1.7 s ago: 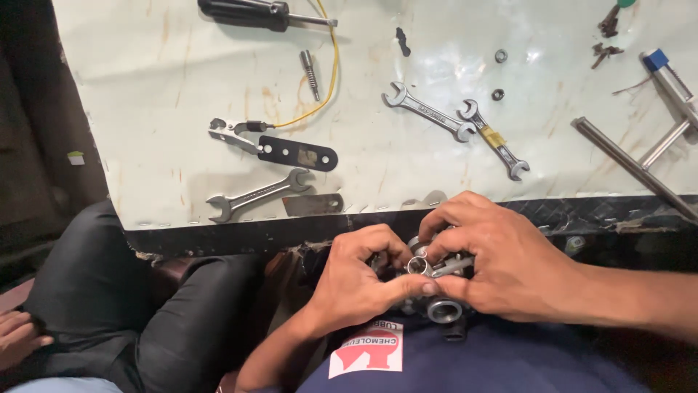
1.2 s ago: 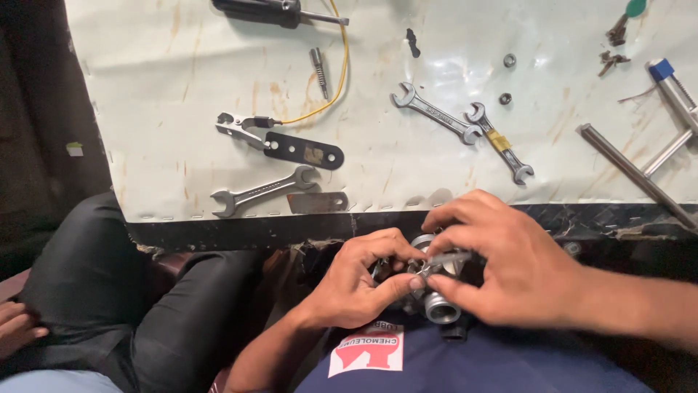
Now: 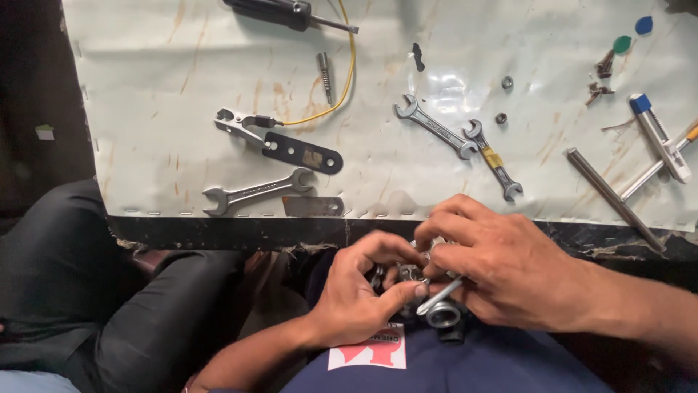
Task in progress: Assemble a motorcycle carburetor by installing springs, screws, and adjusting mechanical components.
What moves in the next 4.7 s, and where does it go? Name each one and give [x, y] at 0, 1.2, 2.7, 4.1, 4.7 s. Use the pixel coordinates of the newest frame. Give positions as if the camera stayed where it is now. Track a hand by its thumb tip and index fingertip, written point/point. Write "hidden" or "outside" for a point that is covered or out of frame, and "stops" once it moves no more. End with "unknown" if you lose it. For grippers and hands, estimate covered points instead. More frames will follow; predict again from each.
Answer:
metal carburetor body: [434, 293] [437, 303] [445, 296] [466, 296] [475, 299]
green-handled screwdriver: [447, 291] [410, 279] [458, 262] [459, 235] [465, 248]
small coiled wire spring: [419, 277] hidden [440, 280] [452, 284] [451, 283]
left hand: [424, 290]/[415, 261] [438, 302]/[403, 237] [445, 293]/[406, 251] [450, 300]/[445, 284] [457, 301]/[457, 289]
right hand: [449, 291]/[438, 269] [459, 291]/[427, 265] [465, 297]/[446, 270] [466, 289]/[434, 277] [473, 295]/[464, 281]

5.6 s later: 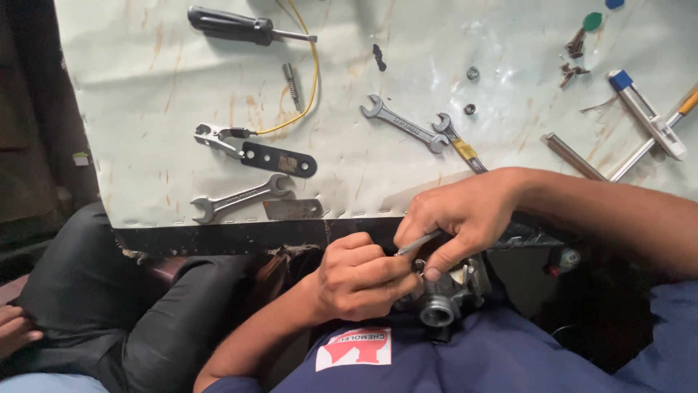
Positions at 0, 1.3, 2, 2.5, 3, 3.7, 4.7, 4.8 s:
metal carburetor body: [443, 290] [418, 288] [432, 289] [441, 288] [437, 286] [436, 290] [427, 320] [428, 332]
green-handled screwdriver: [425, 240] [428, 238] [425, 235] [424, 229] [417, 224] [421, 219] [420, 226] [421, 236]
small metal lever bracket: hidden [361, 255] [402, 267] [408, 265] [387, 248] [410, 262] [419, 293] [423, 303]
left hand: [403, 280]/[414, 275] [356, 271]/[354, 238] [395, 286]/[400, 250] [401, 289]/[403, 253] [374, 261]/[387, 233] [389, 264]/[423, 246] [385, 291]/[411, 279] [389, 311]/[413, 291]
right hand: [435, 283]/[428, 269] [430, 296]/[408, 276] [428, 288]/[423, 273] [429, 285]/[430, 263] [421, 281]/[417, 267] [426, 279]/[416, 272] [429, 287]/[414, 277] [430, 299]/[415, 288]

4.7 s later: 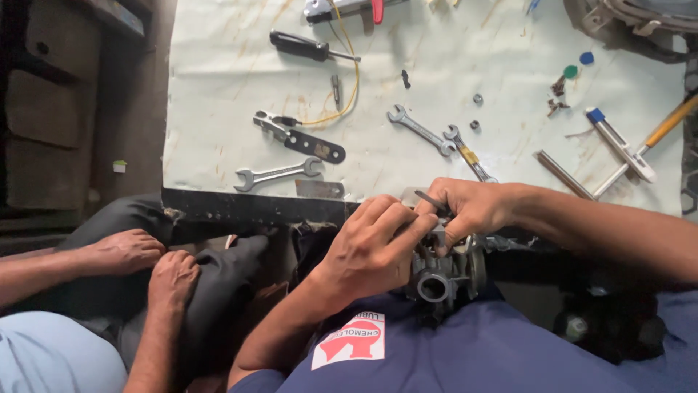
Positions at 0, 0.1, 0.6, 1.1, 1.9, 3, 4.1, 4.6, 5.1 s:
metal carburetor body: [441, 271] [442, 280] [466, 369] [481, 389] [482, 388] [483, 389] [483, 384] stops
green-handled screwdriver: [436, 203] [436, 211] [458, 297] [456, 303] [454, 311] [458, 321] [470, 315] [494, 313] [493, 315]
small metal lever bracket: [436, 233] [439, 241] [462, 325] [474, 345] stops
left hand: [408, 237]/[431, 215] [411, 254]/[432, 225] [437, 324]/[448, 317] [453, 354]/[460, 341] [455, 360]/[463, 343] [472, 370]/[466, 340] [469, 365]/[466, 342] [461, 368]/[460, 347] [477, 368]/[468, 351]
right hand: [442, 255]/[430, 248] [443, 264]/[430, 257] [465, 353]/[456, 339] [487, 373]/[441, 339] [488, 378]/[443, 350] [487, 380]/[439, 345] [473, 355]/[463, 336] [480, 361]/[483, 327] [481, 362]/[482, 330]

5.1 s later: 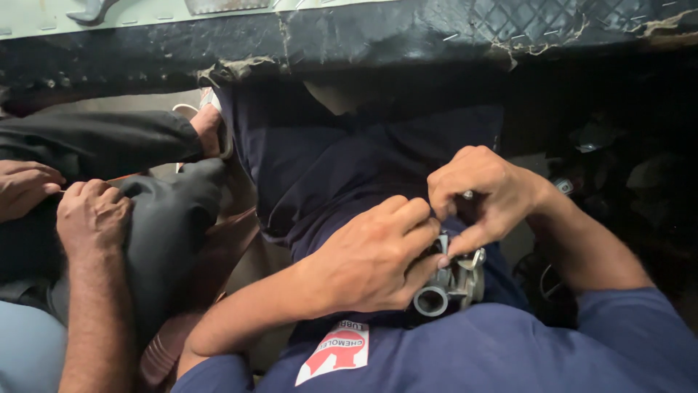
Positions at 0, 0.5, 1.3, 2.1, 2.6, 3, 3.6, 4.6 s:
green-handled screwdriver: [468, 195] [470, 191] [487, 163] [528, 178] [527, 183] [546, 205] [561, 247] [479, 256]
left hand: [441, 268]/[430, 246] [456, 269]/[451, 235] [444, 260]/[449, 229] [445, 260]/[446, 228] [444, 262]/[448, 226] [437, 262]/[447, 227] [429, 264]/[447, 221] [424, 261]/[437, 222]
right hand: [447, 254]/[452, 217] [465, 263]/[447, 217] [480, 207]/[461, 174] [506, 240]/[498, 224] [518, 252]/[503, 231] [512, 268]/[504, 242] [510, 285]/[504, 261] [497, 271]/[492, 259]

